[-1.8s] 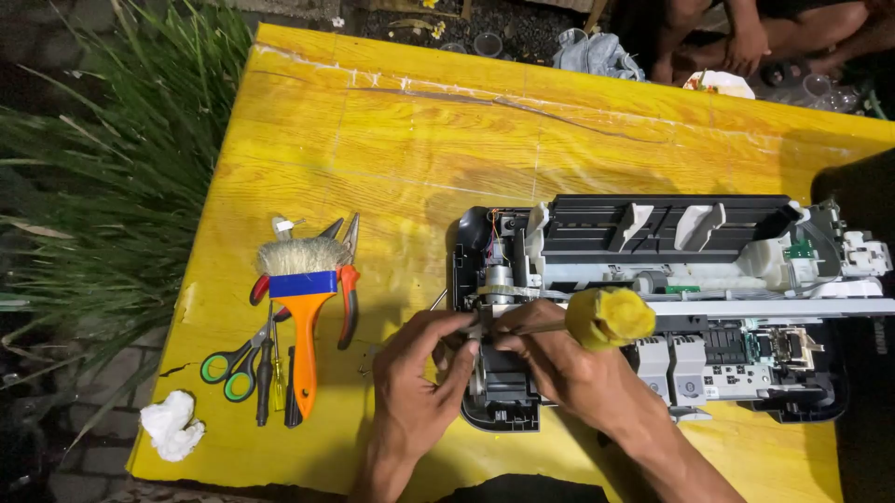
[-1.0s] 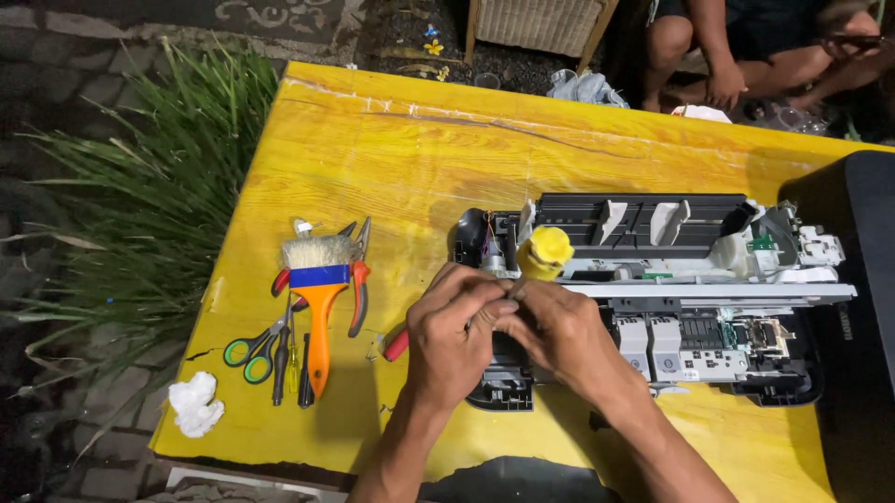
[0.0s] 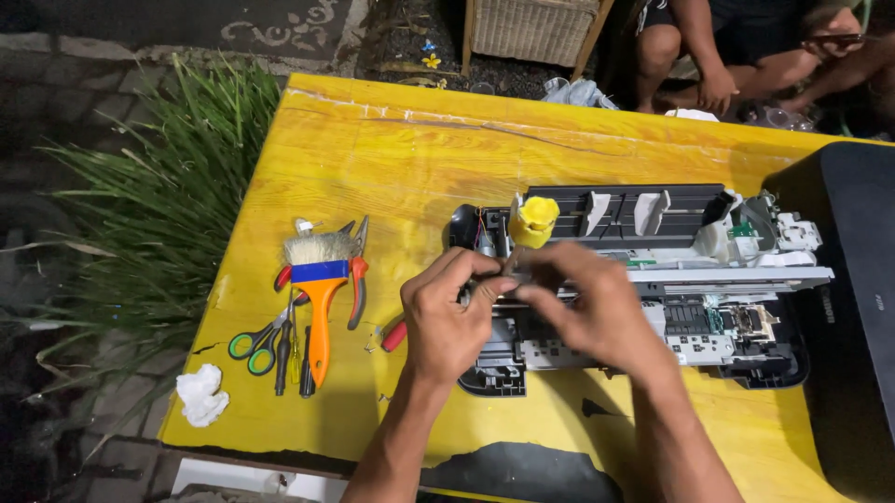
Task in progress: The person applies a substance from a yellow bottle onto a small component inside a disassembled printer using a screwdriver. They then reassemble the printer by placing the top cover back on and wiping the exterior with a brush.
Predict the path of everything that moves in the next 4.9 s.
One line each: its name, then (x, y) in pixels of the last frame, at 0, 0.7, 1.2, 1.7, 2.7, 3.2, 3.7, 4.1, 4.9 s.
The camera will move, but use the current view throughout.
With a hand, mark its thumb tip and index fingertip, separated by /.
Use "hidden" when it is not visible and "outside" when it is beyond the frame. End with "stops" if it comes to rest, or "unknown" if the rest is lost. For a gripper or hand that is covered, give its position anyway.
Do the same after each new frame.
long screwdriver with yellow handle: (530, 229) (517, 241) (525, 238) (498, 241) (519, 230) (523, 227) (528, 231) (538, 232) (511, 247)
left hand: (512, 274)/(500, 275) (498, 266)/(504, 279) (489, 279)/(503, 283) (483, 289)/(496, 294) (475, 285)/(490, 290) (500, 287)/(497, 273) (489, 282)/(494, 290) (488, 284)/(510, 284) (493, 286)/(493, 299)
right hand: (516, 291)/(517, 268) (482, 280)/(494, 267) (483, 276)/(499, 267) (483, 279)/(490, 306) (479, 271)/(492, 253) (487, 277)/(491, 265) (486, 278)/(504, 275) (490, 279)/(511, 272) (474, 292)/(490, 289)

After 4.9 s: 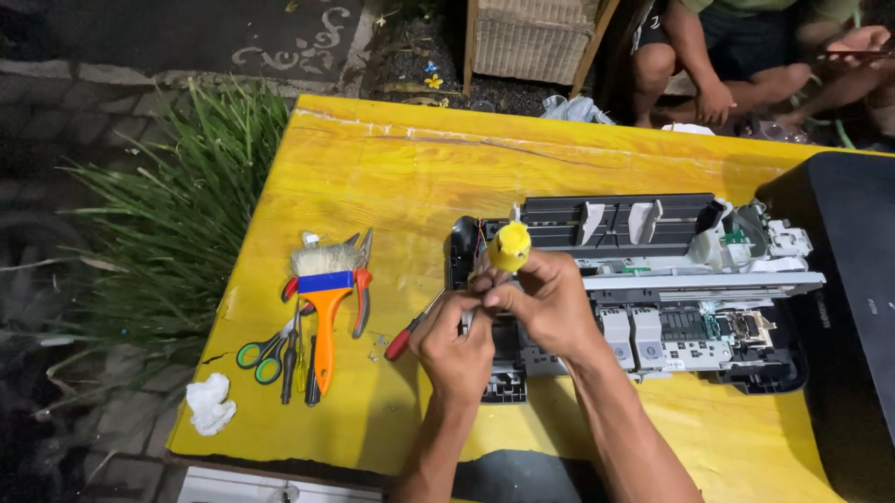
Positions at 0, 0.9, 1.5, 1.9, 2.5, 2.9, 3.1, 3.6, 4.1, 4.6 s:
long screwdriver with yellow handle: (506, 253) (518, 263) (513, 250) (514, 246) (515, 252) (511, 263) (508, 273) (498, 257) (533, 261) (515, 234)
left hand: (490, 291)/(490, 304) (496, 292)/(506, 307) (512, 297)/(493, 289) (492, 286)/(494, 288) (495, 289)/(501, 293) (498, 292)/(497, 298) (489, 298)/(495, 310) (495, 300)/(500, 297) (500, 298)/(503, 314) (484, 294)/(502, 301)
right hand: (471, 296)/(487, 293) (486, 302)/(495, 275) (483, 294)/(495, 298) (478, 297)/(494, 290) (485, 294)/(478, 286) (477, 304)/(489, 293) (474, 307)/(486, 291) (489, 306)/(477, 244) (626, 252)/(514, 298) (485, 227)/(479, 255)

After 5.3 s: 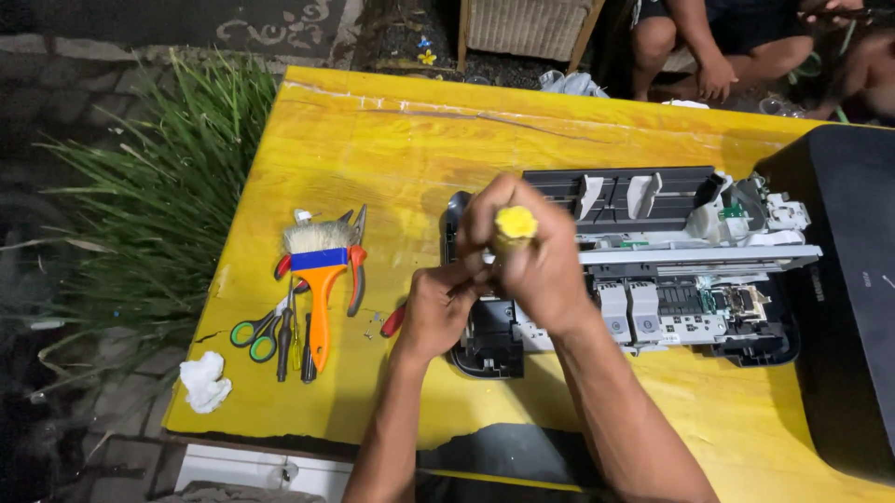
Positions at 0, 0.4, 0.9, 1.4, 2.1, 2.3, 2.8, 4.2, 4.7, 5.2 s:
long screwdriver with yellow handle: (512, 231) (759, 278) (711, 333) (663, 352) (664, 370) (673, 398) (682, 400) (748, 423) stops
small metal screw: hidden hidden hidden hidden hidden hidden (459, 361) (511, 367) (513, 363) (519, 367)
left hand: (482, 274)/(498, 275) (508, 337)/(497, 299) (501, 342)/(498, 329) (486, 366)/(495, 353) (394, 384)/(396, 377) (413, 376)/(417, 380) (455, 363)/(464, 353) (513, 373)/(518, 362) (512, 369)/(517, 360) (520, 376)/(523, 365)
right hand: (492, 219)/(474, 243) (731, 269)/(686, 306) (694, 354)/(645, 361) (628, 371)/(610, 371) (644, 385)/(619, 355) (621, 383)/(606, 378) (601, 407)/(604, 393) (702, 413)/(684, 403) (706, 412)/(684, 405) (693, 401)/(683, 405)

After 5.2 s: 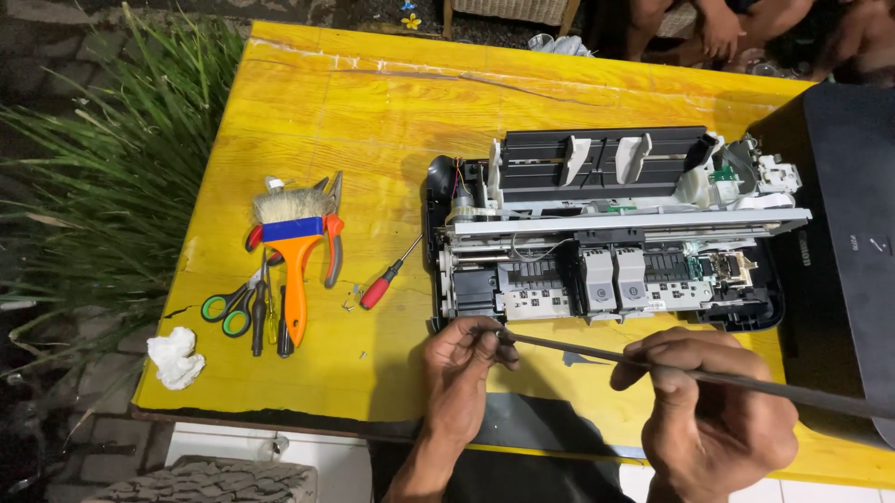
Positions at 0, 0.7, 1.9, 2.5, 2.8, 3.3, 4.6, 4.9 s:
long screwdriver with yellow handle: (727, 379) (724, 265) (557, 206) (548, 207) (550, 195) (551, 188) (533, 186) (562, 196)
left hand: (498, 341)/(502, 331) (493, 288)/(502, 282) (483, 272)/(495, 266) (487, 267)/(498, 269) (485, 265)/(502, 265) (493, 266)/(506, 264) (498, 263)/(510, 260) (509, 271)/(506, 262)
right hand: (671, 358)/(661, 363) (563, 278)/(562, 281) (512, 247)/(506, 240) (502, 258)/(520, 249) (512, 242)/(525, 245) (493, 251)/(508, 253) (489, 263)/(504, 247) (495, 265)/(513, 268)

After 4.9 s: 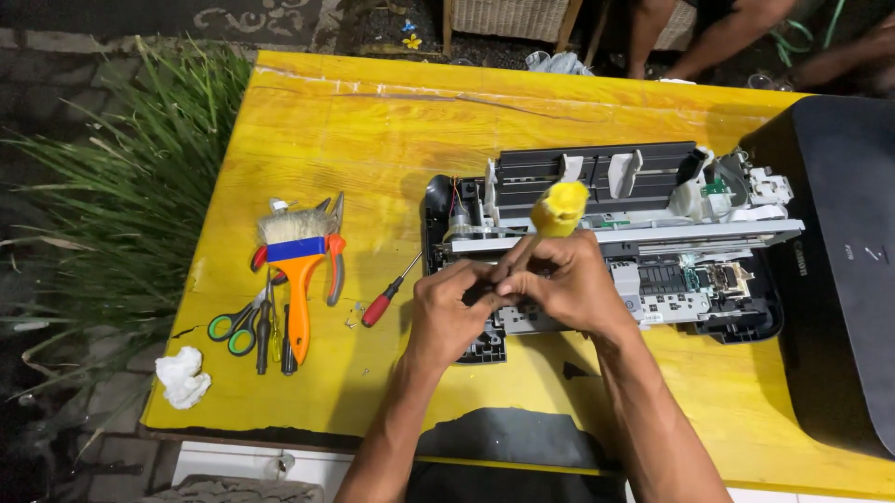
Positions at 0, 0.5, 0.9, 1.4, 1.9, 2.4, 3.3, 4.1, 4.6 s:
long screwdriver with yellow handle: (552, 218) (535, 203) (544, 209) (513, 213) (556, 218) (563, 225) (557, 223) (553, 231) (547, 241)
left hand: (505, 289)/(502, 281) (485, 284)/(501, 288) (495, 279)/(505, 274) (491, 284)/(502, 282) (500, 283)/(510, 285) (504, 286)/(512, 284) (498, 288)/(506, 281) (491, 283)/(500, 286) (513, 307)/(507, 287)
right hand: (489, 285)/(507, 287) (478, 291)/(486, 266) (485, 281)/(506, 284) (492, 283)/(492, 279) (496, 279)/(513, 281) (496, 280)/(513, 290) (494, 283)/(507, 288) (492, 288)/(511, 285) (496, 287)/(508, 292)

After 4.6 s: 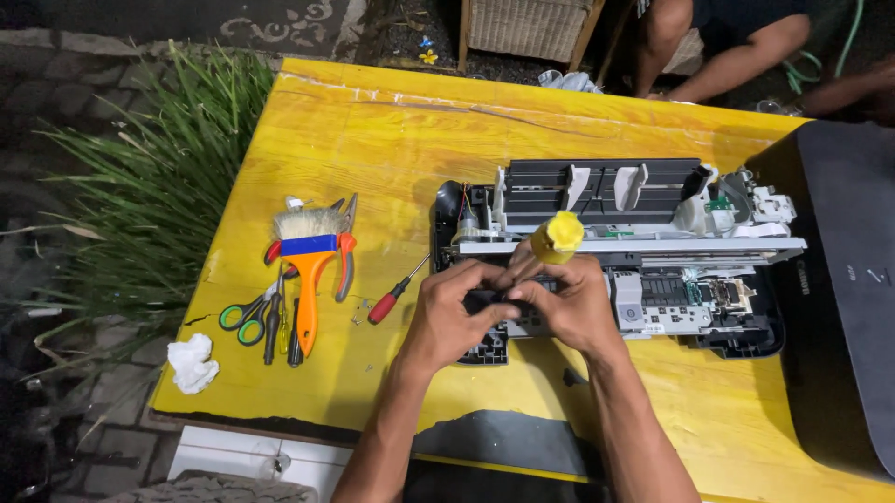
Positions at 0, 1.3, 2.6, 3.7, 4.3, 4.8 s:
long screwdriver with yellow handle: (551, 245) (539, 229) (562, 248) (546, 228) (569, 244) (523, 229)
left hand: (516, 307)/(511, 288) (495, 286)/(509, 279) (492, 288)/(506, 291) (498, 279)/(506, 276) (496, 282)/(511, 293) (512, 291)/(506, 284)
right hand: (500, 286)/(512, 292) (496, 290)/(501, 276) (490, 297)/(503, 288) (492, 281)/(514, 273) (517, 290)/(494, 273) (485, 279)/(491, 273)

